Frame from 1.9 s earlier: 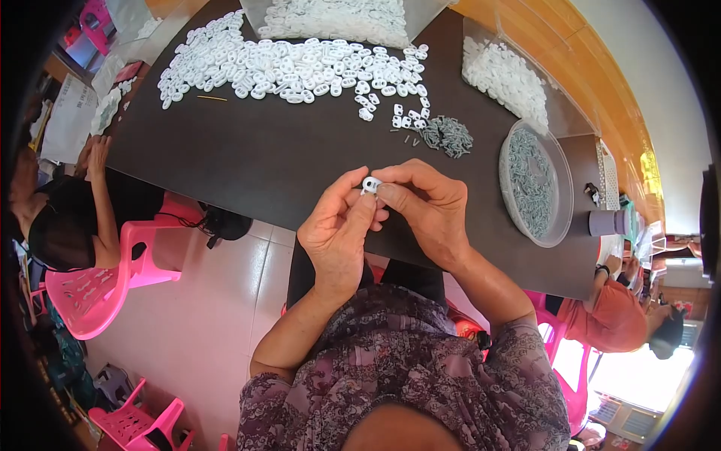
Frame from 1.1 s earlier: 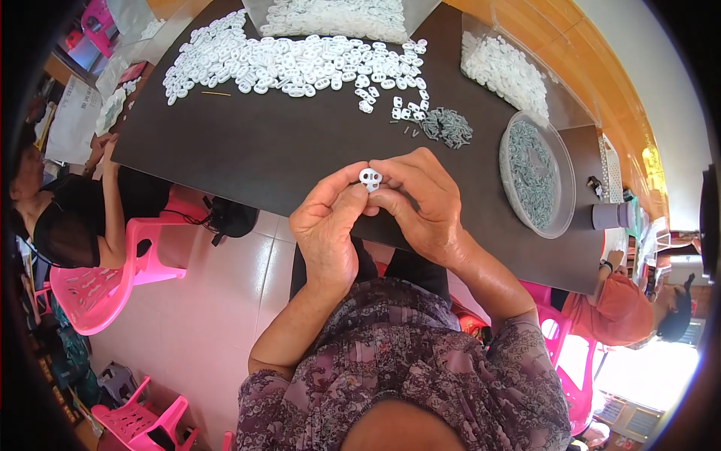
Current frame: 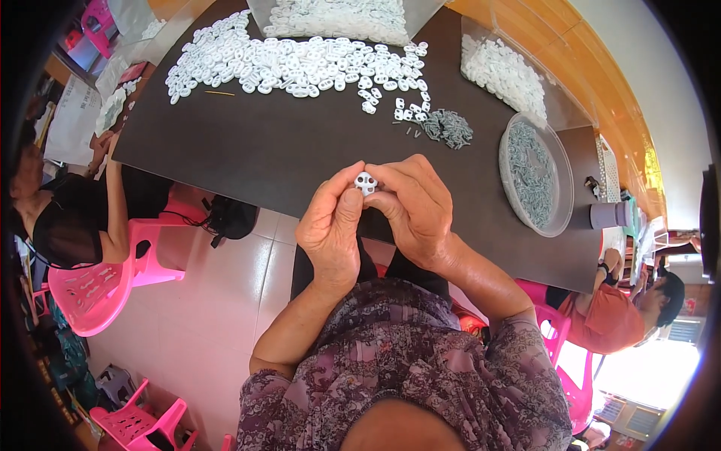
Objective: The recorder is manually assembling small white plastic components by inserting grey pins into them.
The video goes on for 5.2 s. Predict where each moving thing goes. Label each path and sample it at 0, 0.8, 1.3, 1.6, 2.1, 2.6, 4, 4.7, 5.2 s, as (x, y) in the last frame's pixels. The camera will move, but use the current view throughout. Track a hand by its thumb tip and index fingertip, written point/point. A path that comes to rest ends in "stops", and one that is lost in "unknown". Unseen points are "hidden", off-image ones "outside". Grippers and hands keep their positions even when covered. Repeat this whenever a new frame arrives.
white oval two-hole plastic cap: (365, 179) (363, 188) (362, 190) (362, 195) (374, 192) (543, 148) hidden hidden hidden
left hand: (356, 190)/(357, 165) (345, 196)/(352, 177) (346, 200)/(352, 181) (347, 202)/(354, 188) (359, 196)/(365, 177) (381, 131)/(385, 119) (368, 129)/(371, 126) (357, 116)/(364, 111) (355, 111)/(359, 103)
right hand: (372, 196)/(374, 171) (363, 201)/(372, 175) (360, 202)/(369, 179) (359, 204)/(368, 183) (377, 201)/(387, 184) (552, 154)/(554, 145) (400, 128)/(397, 122) (413, 134)/(417, 133) (444, 144)/(450, 141)

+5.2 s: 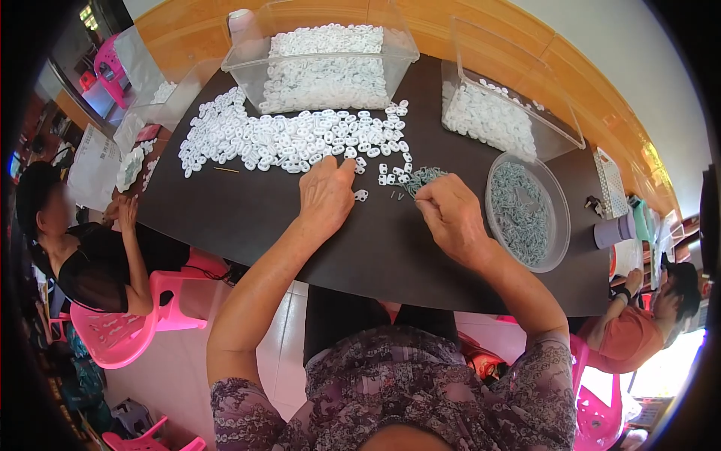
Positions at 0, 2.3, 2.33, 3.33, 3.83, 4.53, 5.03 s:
small grey pin: hidden (390, 219) (388, 222) (358, 245) (358, 250) (347, 252) (350, 250)
left hand: (346, 179)/(348, 171) (339, 205)/(333, 199) (339, 208)/(333, 203) (349, 247)/(352, 241) (353, 250)/(353, 245) (343, 253)/(347, 249) (345, 252)/(348, 249)
right hand: (424, 203)/(428, 201) (394, 222)/(396, 213) (392, 223)/(394, 213) (366, 244)/(364, 234) (364, 251)/(362, 238) (353, 252)/(351, 242) (357, 244)/(357, 243)

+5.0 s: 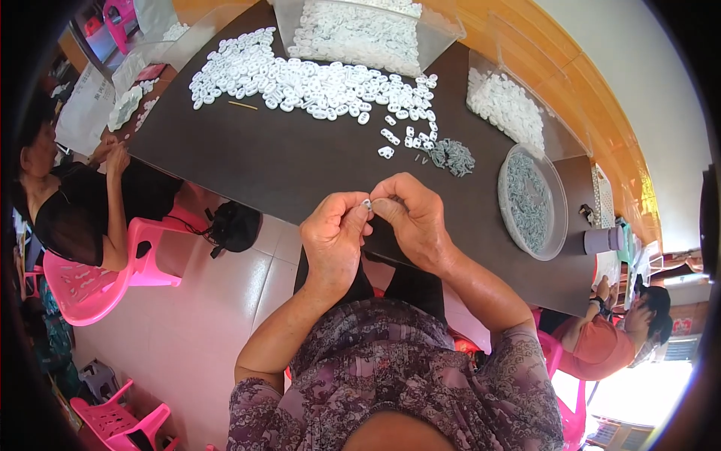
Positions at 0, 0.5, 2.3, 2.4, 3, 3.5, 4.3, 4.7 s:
small white plastic base: (367, 204) (354, 183) (358, 205) stops
small grey pin: (372, 205) (362, 181) (366, 200) (365, 201) hidden hidden hidden hidden
left hand: (367, 206)/(371, 203) (352, 185)/(356, 178) (358, 210)/(358, 192) (358, 210)/(358, 193) unknown
right hand: (379, 200)/(379, 198) (380, 143)/(382, 142) (381, 190)/(375, 182) (380, 190)/(376, 182) (375, 197)/(371, 185) stops

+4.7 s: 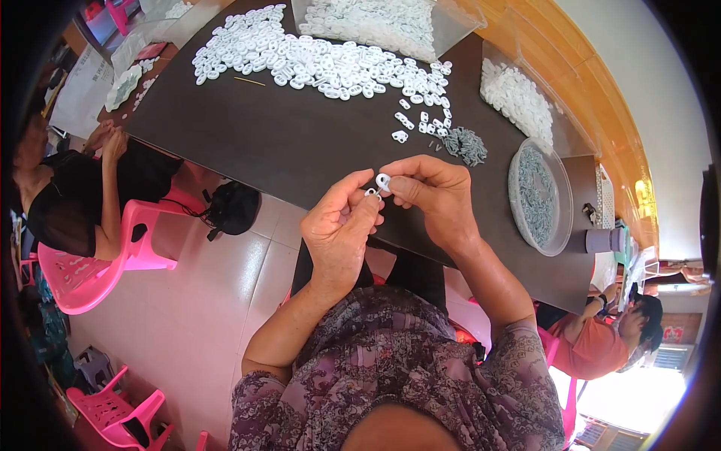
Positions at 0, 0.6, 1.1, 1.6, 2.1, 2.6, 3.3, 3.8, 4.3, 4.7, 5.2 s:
small white plastic base: (373, 194) (373, 194) (375, 196) (380, 196) (380, 197) (385, 201) (385, 203) (382, 207) stops
white oval two-hole plastic cap: (384, 182) (379, 188) (378, 189) (381, 187) (381, 188) (385, 192) (382, 194) (380, 196) stops
left hand: (374, 198)/(370, 171) (375, 200)/(371, 173) (372, 197)/(370, 173) (369, 193)/(370, 171) (370, 193)/(373, 175) (375, 198)/(379, 183) (376, 201)/(378, 184) (373, 205)/(372, 182) (369, 202)/(371, 181) (374, 208)/(373, 182) (372, 209)/(373, 187)
right hand: (393, 183)/(386, 172) (391, 190)/(382, 179) (390, 195)/(381, 179) (388, 204)/(385, 177) (387, 203)/(383, 177) (387, 207)/(391, 177) (389, 211)/(389, 182) (393, 201)/(389, 187) (384, 217)/(385, 191) (384, 215)/(385, 189) (386, 211)/(386, 188)

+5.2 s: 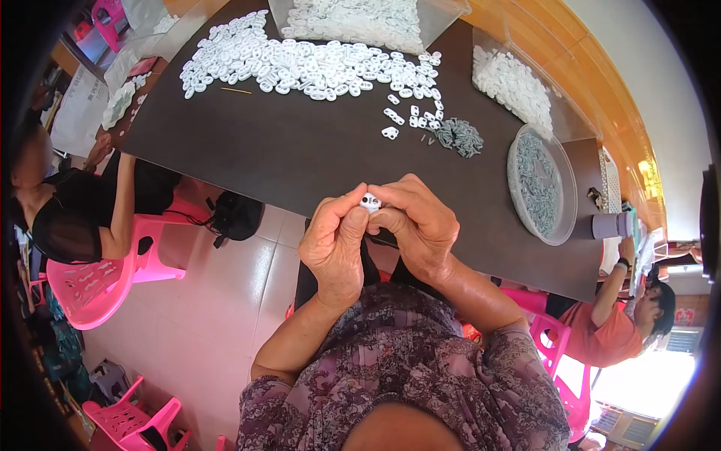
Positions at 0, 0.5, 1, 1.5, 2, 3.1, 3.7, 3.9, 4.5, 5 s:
small white plastic base: (372, 209) (367, 209) (365, 211) (365, 216) (363, 223) (365, 219) hidden hidden hidden hidden
white oval two-hole plastic cap: (371, 201) (366, 202) (364, 205) (364, 208) (362, 215) (365, 213) hidden hidden hidden hidden
left hand: (363, 209)/(363, 187) (357, 211)/(359, 192) (354, 213)/(358, 196) (351, 214)/(358, 200) (350, 222)/(353, 207) (350, 215)/(356, 203) (359, 147)/(364, 136) (378, 128)/(386, 119) (382, 130)/(385, 122) (372, 115)/(384, 104)
right hand: (379, 210)/(376, 187) (372, 216)/(373, 190) (365, 216)/(372, 191) (364, 220)/(371, 195) (359, 228)/(369, 200) (361, 221)/(371, 199) (545, 101)/(549, 96) (570, 58)/(571, 53) (545, 67)/(545, 62) (449, 96)/(447, 91)

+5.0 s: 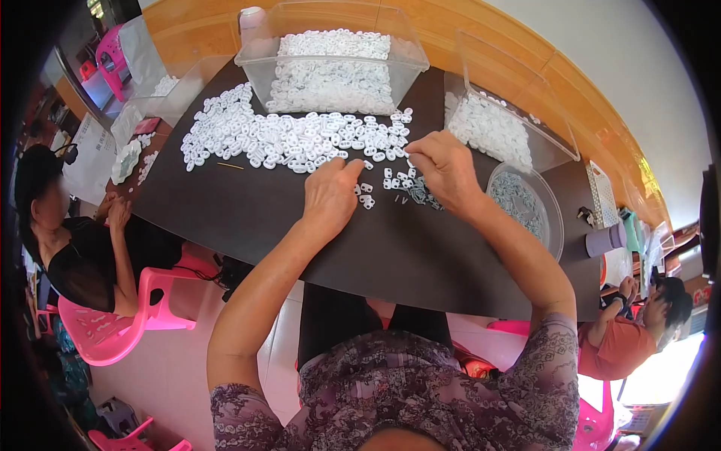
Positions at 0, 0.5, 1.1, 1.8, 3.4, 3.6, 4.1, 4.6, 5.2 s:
small white plastic base: hidden hidden (342, 186) (341, 227) (349, 237) (352, 239) (351, 251) stops
small grey pin: hidden hidden hidden hidden hidden (373, 223) (359, 249) stops
left hand: (350, 181)/(359, 169) (364, 180)/(359, 178) (342, 186)/(340, 182) (343, 224)/(345, 226) (352, 237)/(353, 233) (351, 239)/(354, 233) (351, 250)/(354, 244) (349, 252)/(352, 246) (351, 255)/(352, 251)
right hand: (415, 155)/(412, 151) (393, 164)/(391, 162) (395, 176)/(392, 173) (382, 226)/(377, 218) (395, 202)/(398, 201) (383, 224)/(383, 217) (366, 251)/(367, 241) (362, 252)/(364, 244) (360, 253)/(360, 245)

